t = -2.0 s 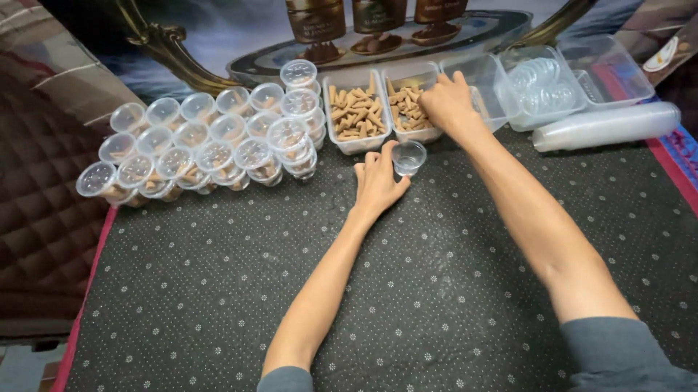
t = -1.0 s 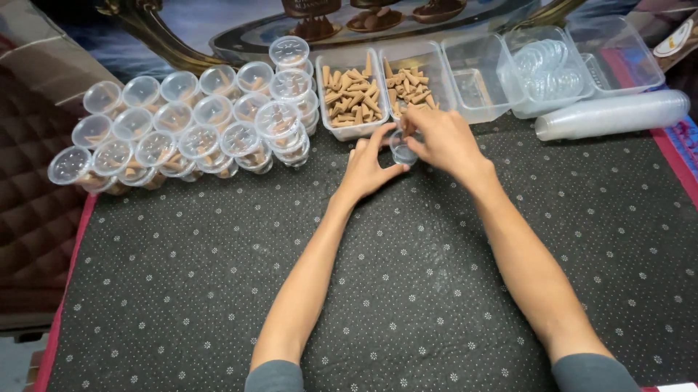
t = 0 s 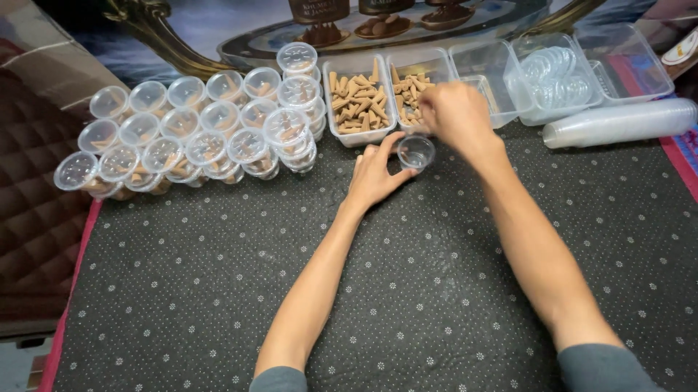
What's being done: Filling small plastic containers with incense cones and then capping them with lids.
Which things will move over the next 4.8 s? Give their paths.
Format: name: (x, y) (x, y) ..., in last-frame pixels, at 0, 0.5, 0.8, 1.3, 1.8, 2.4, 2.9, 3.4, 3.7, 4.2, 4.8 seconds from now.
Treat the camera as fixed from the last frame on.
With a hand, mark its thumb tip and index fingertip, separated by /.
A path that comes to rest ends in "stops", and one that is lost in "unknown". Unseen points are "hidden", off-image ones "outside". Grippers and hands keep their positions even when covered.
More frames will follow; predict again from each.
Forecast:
brown incense cone: hidden hidden hidden hidden hidden hidden (418, 73) (419, 151) (417, 154) (543, 148) (543, 148)
right hand: (423, 113)/(425, 110) (419, 79)/(417, 74) (426, 83)/(422, 70) (419, 149)/(415, 144) (416, 150)/(412, 144) (405, 83)/(395, 74) (410, 74)/(421, 84) (424, 153)/(420, 148) (419, 158)/(419, 157) (423, 136)/(421, 134) (425, 80)/(418, 80)

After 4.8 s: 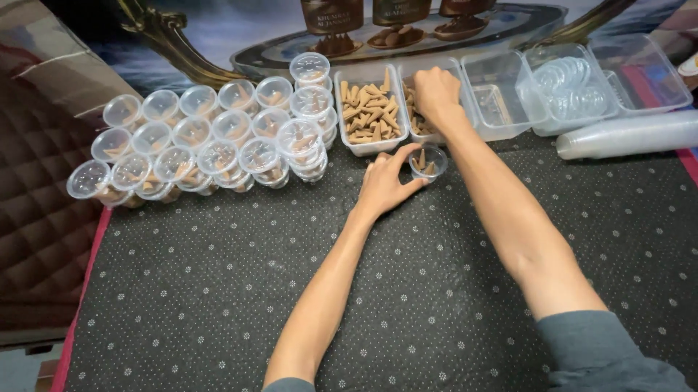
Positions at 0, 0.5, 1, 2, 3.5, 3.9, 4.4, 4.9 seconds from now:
small clear plastic cup: (428, 164) (423, 165) (424, 164) (535, 164) (536, 157) stops
brown incense cone: hidden (430, 162) (433, 170) (561, 158) stops
left hand: (425, 181)/(421, 146) (427, 184)/(420, 146) (427, 184)/(421, 147) (535, 178)/(524, 147) (534, 179)/(537, 172) (526, 173)/(526, 164) (525, 172)/(524, 160) (534, 180)/(534, 162)
right hand: (435, 91)/(428, 91) (430, 162)/(424, 152) (434, 172)/(429, 168) (569, 61)/(564, 58) (535, 173)/(533, 161) (536, 169)/(540, 162) stops

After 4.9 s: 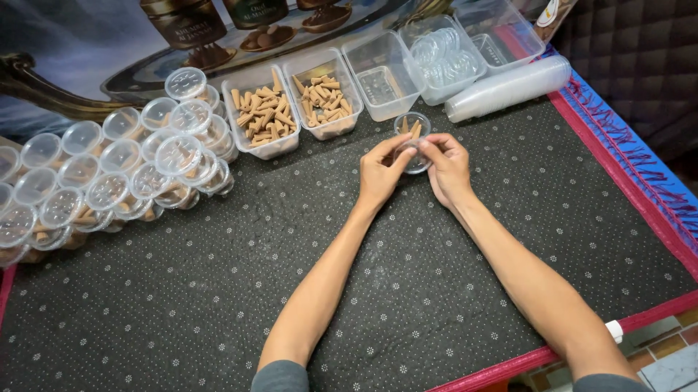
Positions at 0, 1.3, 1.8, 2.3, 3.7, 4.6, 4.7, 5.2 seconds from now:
small clear plastic cup: (412, 127) (412, 127) (412, 127) (412, 127) (410, 142) (411, 152) stops
clear round perforated lid: (413, 156) (415, 158) (414, 156) (434, 149) (410, 138) (411, 150) stops
left hand: (416, 150)/(411, 134) (406, 145)/(404, 137) (410, 145)/(407, 135) (411, 146)/(407, 128) (404, 142)/(390, 122) (408, 146)/(408, 127) (404, 149)/(397, 118) (411, 147)/(409, 126)
right hand: (420, 143)/(423, 137) (422, 140)/(423, 131) (424, 140)/(426, 134) (440, 130)/(441, 126) (418, 142)/(423, 135) (401, 166)/(412, 130) (402, 162)/(413, 131) (404, 164)/(414, 136)

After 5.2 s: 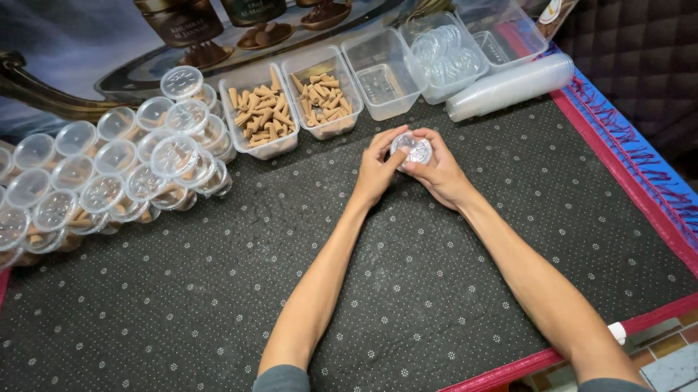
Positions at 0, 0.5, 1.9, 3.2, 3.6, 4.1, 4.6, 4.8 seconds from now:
small clear plastic cup: (411, 152) (408, 153) (404, 149) (96, 157) (118, 141) (116, 131) (134, 112) (134, 112)
clear round perforated lid: (411, 150) (408, 151) (404, 146) (93, 152) (114, 133) (111, 124) (128, 104) (128, 104)
left hand: (410, 148)/(408, 126) (410, 149)/(409, 127) (392, 136)/(392, 129) (102, 169)/(82, 146) (121, 160)/(105, 142) (120, 134)/(100, 119) (123, 105)/(93, 86) (225, 74)/(219, 67)
right hand: (403, 165)/(413, 137) (400, 169)/(413, 138) (404, 156)/(414, 137) (111, 164)/(98, 146) (124, 159)/(121, 142) (124, 129)/(129, 123) (233, 108)/(226, 102) (334, 100)/(328, 96)

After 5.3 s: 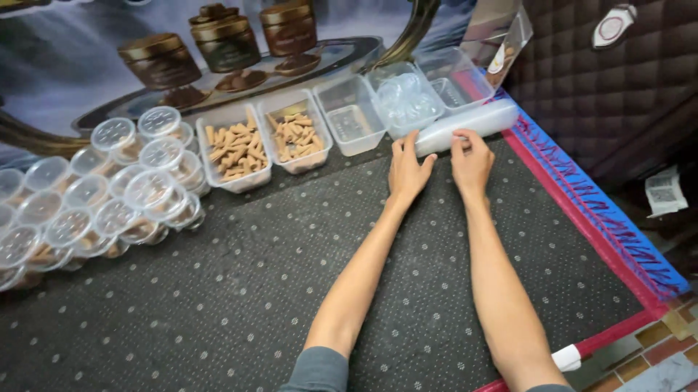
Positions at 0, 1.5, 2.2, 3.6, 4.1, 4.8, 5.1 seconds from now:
brown incense cone: hidden hidden (324, 170) (318, 186) stops
brown incense cone: hidden hidden hidden (290, 118) (321, 182) stops
left hand: (434, 158)/(417, 133) (331, 206)/(309, 176) stops
right hand: (457, 139)/(455, 132) (307, 133)/(305, 132) (330, 168)/(326, 168) (298, 117)/(290, 114) (331, 180)/(326, 177) (303, 120)/(296, 118) (308, 119)/(310, 125)

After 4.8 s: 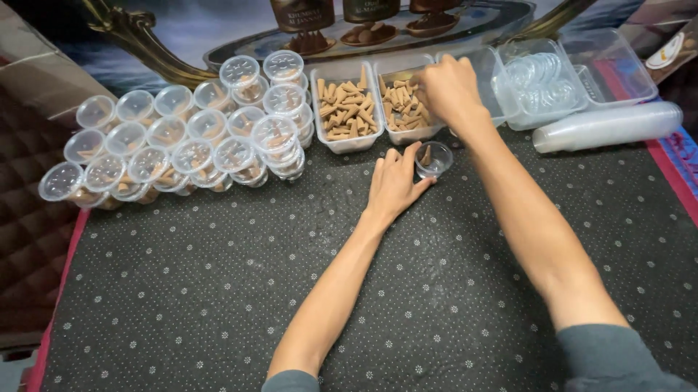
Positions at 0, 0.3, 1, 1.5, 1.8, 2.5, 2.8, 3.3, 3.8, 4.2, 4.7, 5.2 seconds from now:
small clear plastic cup: (433, 160) (433, 160) (434, 159) (429, 160) (432, 158) (435, 159) (433, 159) (430, 158) (489, 153) (513, 148) stops
brown incense cone: hidden hidden hidden hidden hidden hidden (433, 102) (433, 155) (488, 150) (515, 149) stops
left hand: (433, 180)/(417, 143) (433, 180)/(418, 144) (433, 180)/(418, 142) (431, 181)/(419, 144) (431, 180)/(418, 143) (434, 179)/(420, 142) (433, 179)/(419, 142) (431, 180)/(420, 143) (490, 173)/(479, 138) (510, 170)/(500, 132) (512, 168)/(502, 131) (515, 176)/(500, 129)
right hand: (421, 86)/(413, 82) (416, 86)/(416, 93) (433, 101)/(428, 107) (441, 161)/(441, 160) (436, 132)/(438, 131) (416, 74)/(412, 73) (438, 104)/(435, 98) (441, 157)/(439, 154) (498, 152)/(495, 146) (547, 96)/(549, 90) (529, 60)/(522, 62) (576, 37)/(577, 29)

